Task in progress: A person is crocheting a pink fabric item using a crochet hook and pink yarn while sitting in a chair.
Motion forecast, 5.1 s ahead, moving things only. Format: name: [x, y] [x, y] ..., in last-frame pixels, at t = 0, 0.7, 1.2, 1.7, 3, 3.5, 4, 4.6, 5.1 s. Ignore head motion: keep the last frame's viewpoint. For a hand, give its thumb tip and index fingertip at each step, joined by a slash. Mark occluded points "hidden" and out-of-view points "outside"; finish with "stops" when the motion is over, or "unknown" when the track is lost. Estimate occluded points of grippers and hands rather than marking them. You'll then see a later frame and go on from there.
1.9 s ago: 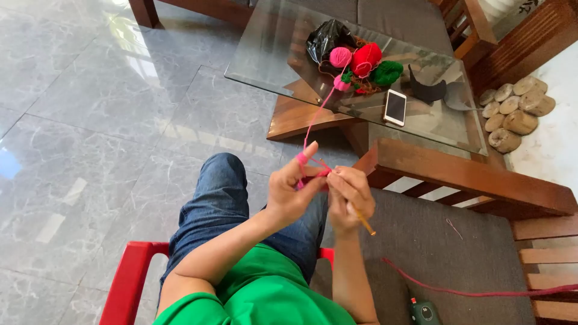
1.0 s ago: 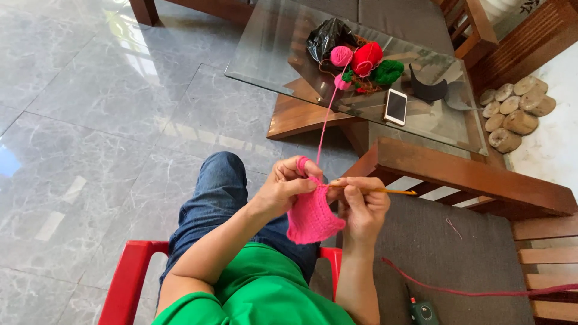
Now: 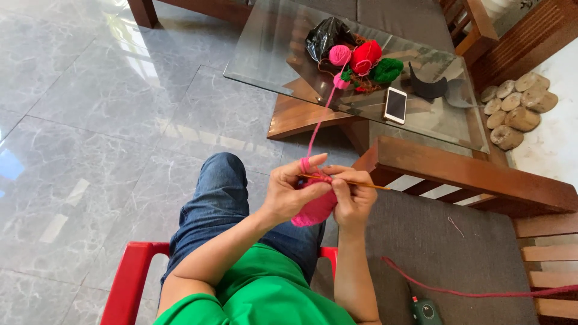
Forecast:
pink crocheted fabric piece: [315, 206] [334, 230] [335, 234] [327, 205] [313, 221] [333, 221] [323, 218] [321, 212] [313, 214]
orange metal crochet hook: [344, 181] [383, 184] [381, 190] [364, 195] [374, 188] [358, 192] [358, 191] [375, 202] [371, 214]
left hand: [329, 188]/[322, 157] [321, 177]/[325, 130] [310, 171]/[292, 186] [340, 183]/[317, 127] [325, 193]/[335, 161] [334, 190]/[323, 149] [328, 182]/[323, 144] [330, 180]/[323, 138] [321, 176]/[329, 151]
right hand: [330, 178]/[334, 179] [374, 180]/[373, 185] [378, 187]/[374, 191] [348, 181]/[353, 183] [377, 185]/[372, 186] [353, 183]/[351, 185] [346, 182]/[346, 181] [367, 195]/[368, 193] [361, 204]/[361, 202]

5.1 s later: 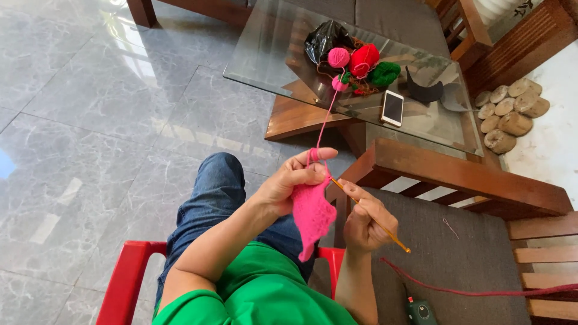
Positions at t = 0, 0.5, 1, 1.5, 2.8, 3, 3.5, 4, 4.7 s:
pink crocheted fabric piece: [312, 215] [301, 219] [314, 206] [329, 212] [332, 215] [333, 213] [326, 192] [317, 197] [321, 205]
orange metal crochet hook: [370, 215] [378, 209] [390, 194] [382, 191] [385, 192] [385, 192] [357, 185] [357, 170] [360, 175]
left hand: [321, 177]/[329, 153] [319, 189]/[328, 170] [328, 193]/[330, 162] [328, 179]/[330, 164] [329, 179]/[330, 169] [330, 179]/[330, 170] [332, 175]/[321, 135] [330, 177]/[306, 128] [297, 165]/[312, 165]
right hand: [360, 206]/[361, 203] [369, 207]/[366, 205] [387, 192]/[385, 192] [377, 184]/[375, 185] [380, 187]/[377, 188] [376, 183]/[372, 185] [343, 179]/[346, 178] [366, 170]/[358, 169] [361, 171]/[356, 174]

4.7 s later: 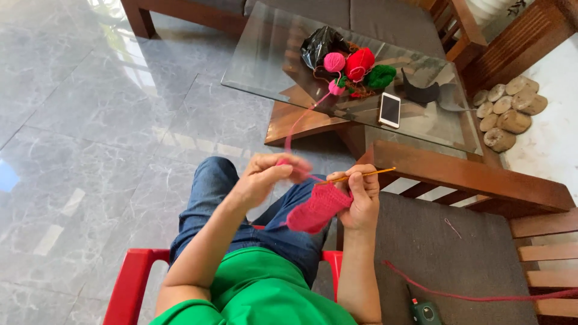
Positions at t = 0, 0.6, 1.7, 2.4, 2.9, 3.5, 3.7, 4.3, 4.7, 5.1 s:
pink crocheted fabric piece: [319, 208] [310, 206] [301, 206] [307, 207] [303, 209] [312, 210] [312, 209] [311, 209] [303, 214] [309, 221]
orange metal crochet hook: [357, 176] [338, 192] [366, 186] [334, 193] [361, 206] [347, 183] [347, 184] [365, 190] [371, 199] [365, 187]
left hand: [292, 168]/[308, 168] [325, 184]/[311, 141] [319, 192]/[322, 153] [325, 184]/[318, 148] [318, 182]/[317, 153] [328, 182]/[297, 128] [327, 182]/[292, 127] [320, 187]/[297, 131] [319, 187]/[309, 134] [321, 194]/[319, 144]
right hand: [357, 172]/[353, 175] [331, 184]/[328, 183] [363, 182]/[356, 186] [324, 187]/[328, 180] [350, 198]/[345, 193] [339, 178]/[336, 178] [340, 179]/[337, 177] [358, 185]/[354, 187] [366, 191]/[361, 195] [368, 185]/[361, 185]

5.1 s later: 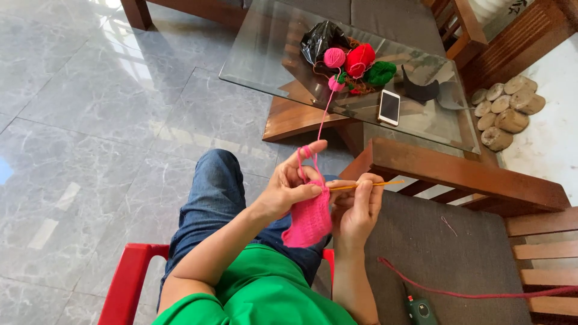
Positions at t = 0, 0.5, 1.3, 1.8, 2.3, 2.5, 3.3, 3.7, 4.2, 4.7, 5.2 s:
pink crocheted fabric piece: [309, 219] [307, 212] [307, 204] [297, 215] [292, 221] [288, 224] [315, 202] [314, 201] [304, 208] [303, 207] [318, 195]
orange metal crochet hook: [365, 186] [339, 189] [364, 201] [371, 202] [368, 191] [366, 195] [351, 175] [345, 187] [363, 177] [371, 187] [364, 189]
left hand: [321, 192]/[319, 142] [322, 181]/[297, 132] [319, 179]/[306, 130] [320, 196]/[324, 144] [318, 207]/[332, 168] [313, 206]/[334, 176] [325, 183]/[320, 144] [323, 184]/[315, 149] [326, 194]/[331, 160] [321, 188]/[324, 159] [319, 172]/[318, 152]
right hand: [368, 184]/[361, 183] [329, 182]/[332, 179] [358, 192]/[355, 192] [370, 199]/[362, 200] [367, 189]/[359, 190] [361, 194]/[355, 194] [354, 170]/[347, 174] [341, 174]/[335, 180] [374, 174]/[363, 176] [374, 185]/[368, 190] [360, 181]/[347, 184]

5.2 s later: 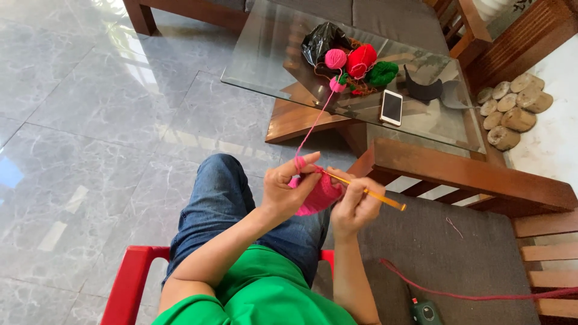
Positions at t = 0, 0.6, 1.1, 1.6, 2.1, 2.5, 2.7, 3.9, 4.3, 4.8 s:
pink crocheted fabric piece: [318, 196] [310, 199] [308, 208] [312, 205] [341, 235] [336, 212] [346, 200] [316, 216] [316, 209] [310, 215]
orange metal crochet hook: [363, 190] [353, 190] [364, 184] [343, 177] [360, 185] [380, 180] [392, 182] [364, 191] [339, 194] [362, 198]
left hand: [319, 173]/[317, 153] [318, 179]/[313, 145] [322, 183]/[322, 161] [321, 175]/[316, 148] [312, 175]/[305, 175] [305, 160]/[321, 142] [296, 169]/[318, 148] [331, 190]/[311, 132] [331, 185]/[292, 129] [330, 204]/[314, 135]
right hand: [359, 181]/[347, 184] [345, 179]/[339, 181] [368, 182]/[362, 182] [335, 171]/[331, 173] [360, 179]/[359, 184] [373, 175]/[369, 179] [386, 175]/[383, 178] [364, 185]/[361, 188] [330, 186]/[333, 186] [362, 194]/[359, 196]

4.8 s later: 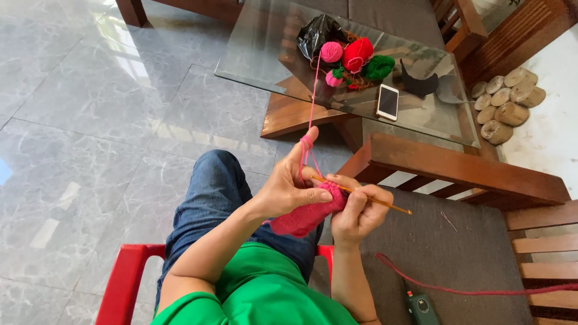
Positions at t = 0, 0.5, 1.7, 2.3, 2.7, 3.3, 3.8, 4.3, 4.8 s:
pink crocheted fabric piece: [309, 212] [304, 211] [318, 212] [327, 220] [319, 219] [318, 213] [313, 212] [298, 220] [315, 205]
orange metal crochet hook: [361, 195] [377, 203] [380, 200] [368, 186] [342, 192] [355, 184] [362, 194] [366, 203] [358, 202]
left hand: [329, 201]/[312, 131] [327, 199]/[320, 132] [326, 183]/[332, 148] [327, 189]/[312, 132] [326, 183]/[306, 131] [323, 184]/[293, 122] [315, 173]/[299, 126] [312, 182]/[314, 142] [314, 170]/[301, 124]
right hand: [361, 191]/[358, 193] [376, 197]/[372, 199] [379, 198]/[376, 198] [367, 182]/[366, 183] [327, 186]/[334, 185] [349, 179]/[349, 181] [359, 189]/[359, 189] [359, 198]/[359, 197] [351, 196]/[354, 193]

